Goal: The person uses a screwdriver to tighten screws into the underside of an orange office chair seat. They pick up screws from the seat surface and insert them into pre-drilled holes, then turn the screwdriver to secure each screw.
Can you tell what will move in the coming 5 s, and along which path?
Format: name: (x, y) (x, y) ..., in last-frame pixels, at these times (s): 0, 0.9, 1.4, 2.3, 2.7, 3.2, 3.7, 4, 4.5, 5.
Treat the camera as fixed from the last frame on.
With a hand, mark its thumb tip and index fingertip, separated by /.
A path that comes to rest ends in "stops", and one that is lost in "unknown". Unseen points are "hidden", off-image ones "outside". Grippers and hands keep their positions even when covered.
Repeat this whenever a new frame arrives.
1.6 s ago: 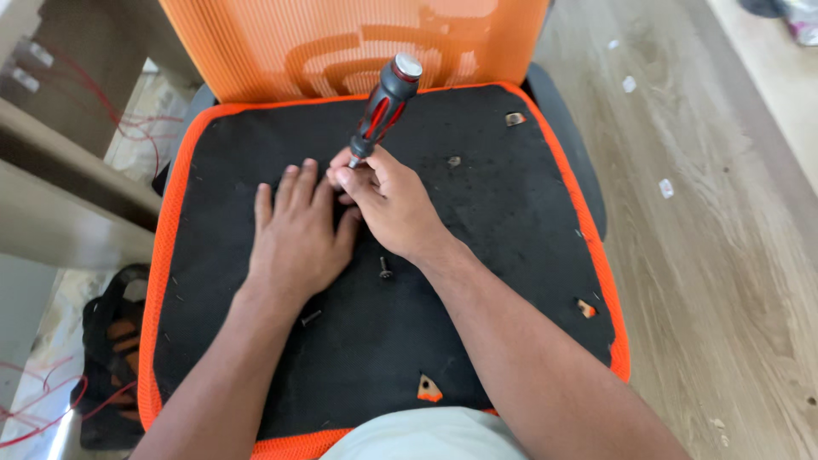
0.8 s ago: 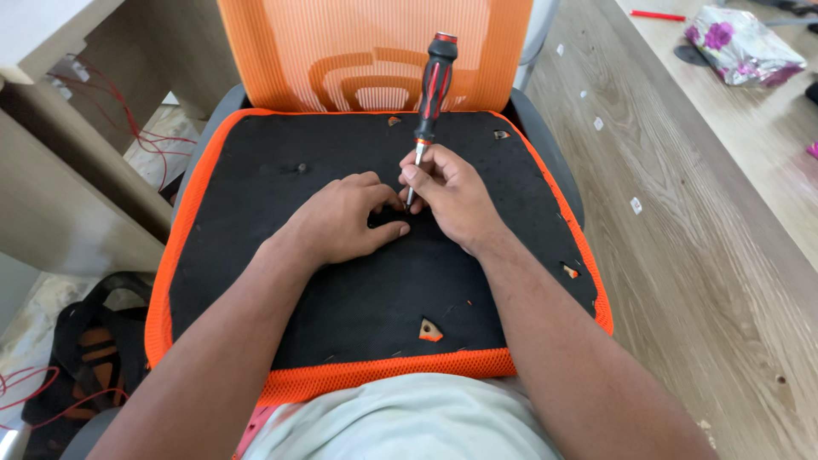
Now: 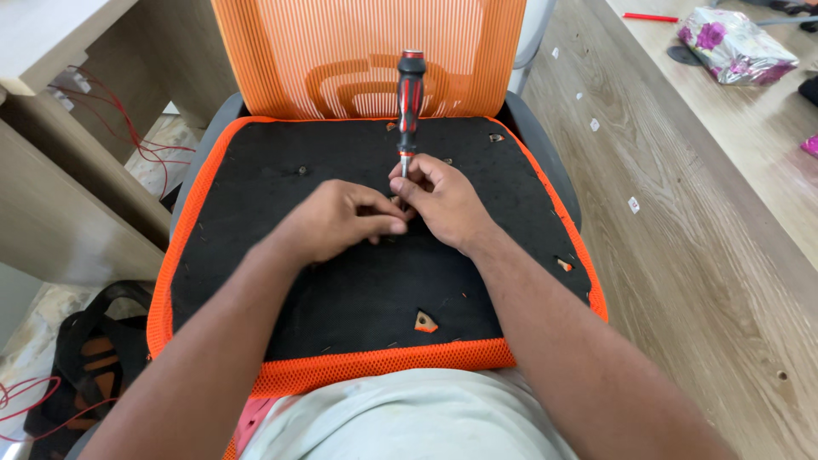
red and black screwdriver: (409, 118) (423, 114) (411, 116) (441, 108) (480, 114) (484, 116) (495, 108) (480, 112) (484, 117) (483, 118)
dark metal screw: (396, 203) hidden hidden hidden hidden hidden (471, 222) stops
left hand: (400, 226)/(402, 222) (424, 282)/(423, 265) (422, 283)/(421, 268) (377, 209)/(381, 189) (434, 228)/(434, 197) (463, 224)/(454, 211) (464, 236)/(460, 209) (461, 237)/(461, 225) stops
right hand: (397, 185)/(396, 182) (406, 178)/(402, 178) (398, 186)/(396, 186) (420, 172)/(419, 168) (463, 179)/(457, 177) (462, 182)/(457, 175) (469, 173)/(466, 167) (465, 179)/(462, 172) (469, 182)/(468, 175) (467, 185)/(465, 179)

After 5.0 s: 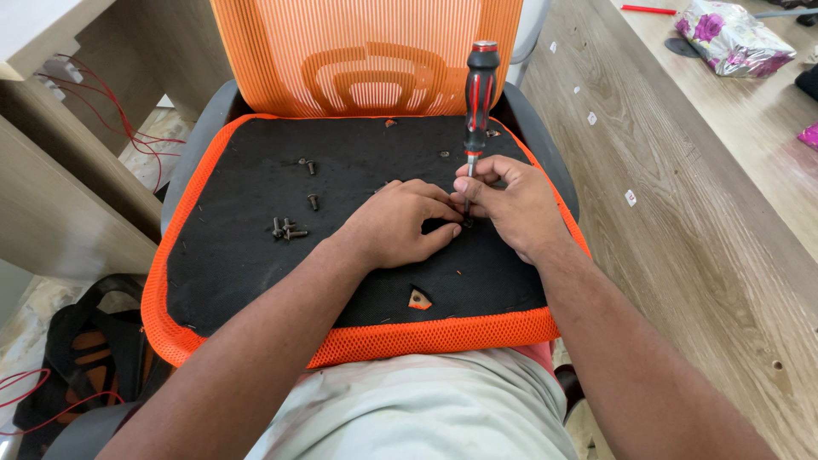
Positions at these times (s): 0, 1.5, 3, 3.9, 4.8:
red and black screwdriver: (477, 115) (486, 116) (459, 114) (465, 114) (474, 113)
left hand: (454, 235)/(459, 225) (413, 205)/(416, 201) (391, 193)/(391, 177) stops
right hand: (461, 182)/(459, 176) (464, 182)/(461, 180) (454, 167)/(450, 181) (451, 163)/(454, 182) (463, 182)/(458, 163)

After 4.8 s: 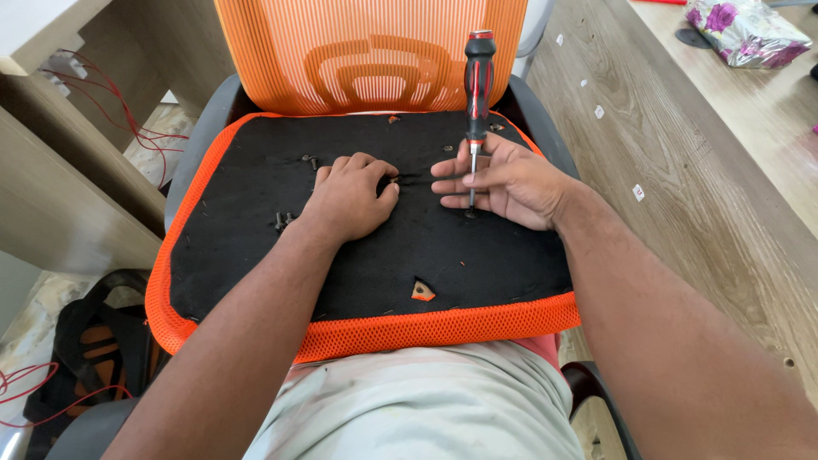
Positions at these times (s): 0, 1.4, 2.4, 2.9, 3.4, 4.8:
red and black screwdriver: (477, 107) (477, 103) (457, 104) (465, 101) (453, 107) (456, 106)
right hand: (465, 178)/(460, 159) (478, 125)/(461, 132) (467, 122)/(451, 135) (473, 116)/(459, 137) (475, 120)/(446, 140) (478, 116)/(446, 141)

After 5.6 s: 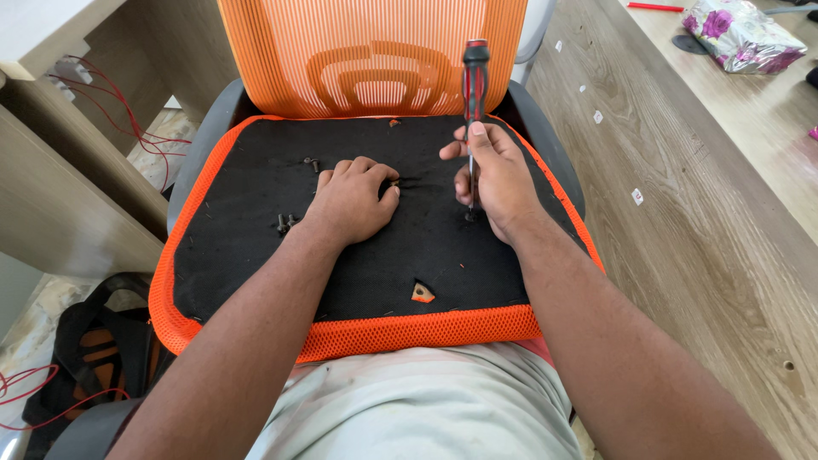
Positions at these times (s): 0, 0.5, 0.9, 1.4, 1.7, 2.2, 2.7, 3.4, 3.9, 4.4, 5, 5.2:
red and black screwdriver: (474, 107) (458, 107) (455, 107) (461, 106) (452, 105) (455, 109) (443, 109) (433, 124) (417, 137) (401, 150) (411, 142) (408, 143)
right hand: (478, 123)/(460, 137) (478, 121)/(452, 140) (474, 120)/(456, 144) (472, 118)/(453, 143) (460, 125)/(439, 147) (472, 121)/(441, 148) (466, 122)/(438, 148) (440, 151)/(433, 156) (430, 169)/(427, 169) (411, 179)/(421, 167) (419, 181)/(426, 170) (418, 183)/(426, 172)

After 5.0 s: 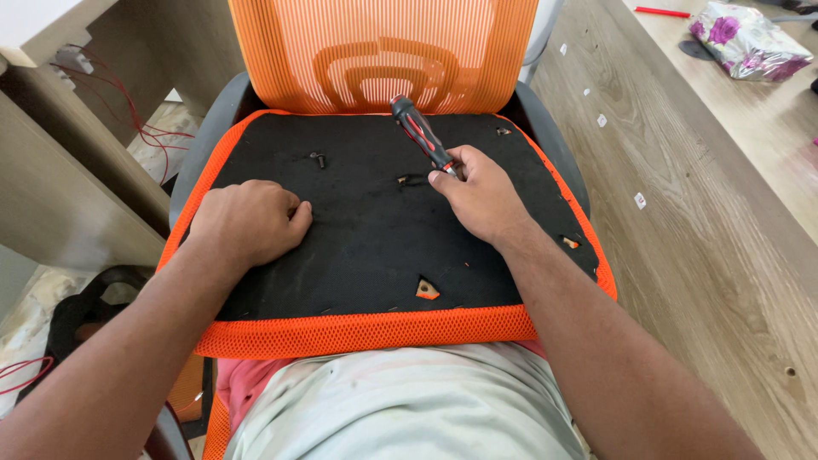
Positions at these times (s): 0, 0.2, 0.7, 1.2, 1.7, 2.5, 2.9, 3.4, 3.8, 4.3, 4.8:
red and black screwdriver: (427, 138) (424, 138) (434, 135) (435, 139) (426, 109) (314, 114) (327, 116) (314, 123) (326, 121) stops
left hand: (305, 210)/(290, 221) (305, 204)/(289, 218) (306, 206)/(279, 217) (310, 191)/(279, 198) (309, 226)/(301, 217) (291, 233)/(278, 225) (290, 233)/(278, 223) (283, 238)/(283, 229) (288, 241)/(283, 232) (288, 232)/(287, 219) (279, 226)/(285, 215)
right hand: (434, 177)/(441, 166) (433, 178)/(440, 168) (440, 174)/(448, 163) (440, 176)/(447, 167) (426, 148)/(422, 148) (281, 158)/(290, 148) (291, 158)/(302, 154) (289, 168)/(299, 161) (299, 163)/(307, 156) stops

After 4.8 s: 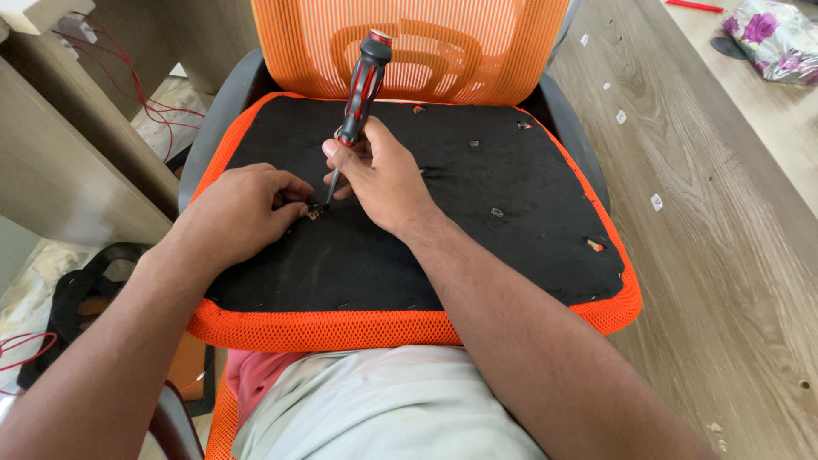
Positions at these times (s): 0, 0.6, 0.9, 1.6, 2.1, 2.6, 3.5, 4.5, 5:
red and black screwdriver: (360, 102) (360, 102) (360, 103) (350, 95) (337, 91) (322, 79) (306, 87) (309, 84) (330, 89)
dark metal screw: (313, 212) hidden hidden hidden hidden (316, 195) hidden hidden hidden
left hand: (302, 209)/(308, 198) (320, 211)/(317, 200) (316, 210)/(312, 201) (316, 212)/(312, 200) (315, 211)/(312, 197) (317, 212)/(309, 198) (323, 211)/(309, 197) stops
right hand: (329, 144)/(336, 143) (328, 144)/(336, 143) (326, 143)/(335, 141) (322, 144)/(329, 134) (310, 147)/(314, 126) (303, 140)/(315, 114) (304, 164)/(304, 155) (299, 145)/(299, 152) (307, 129)/(308, 115)

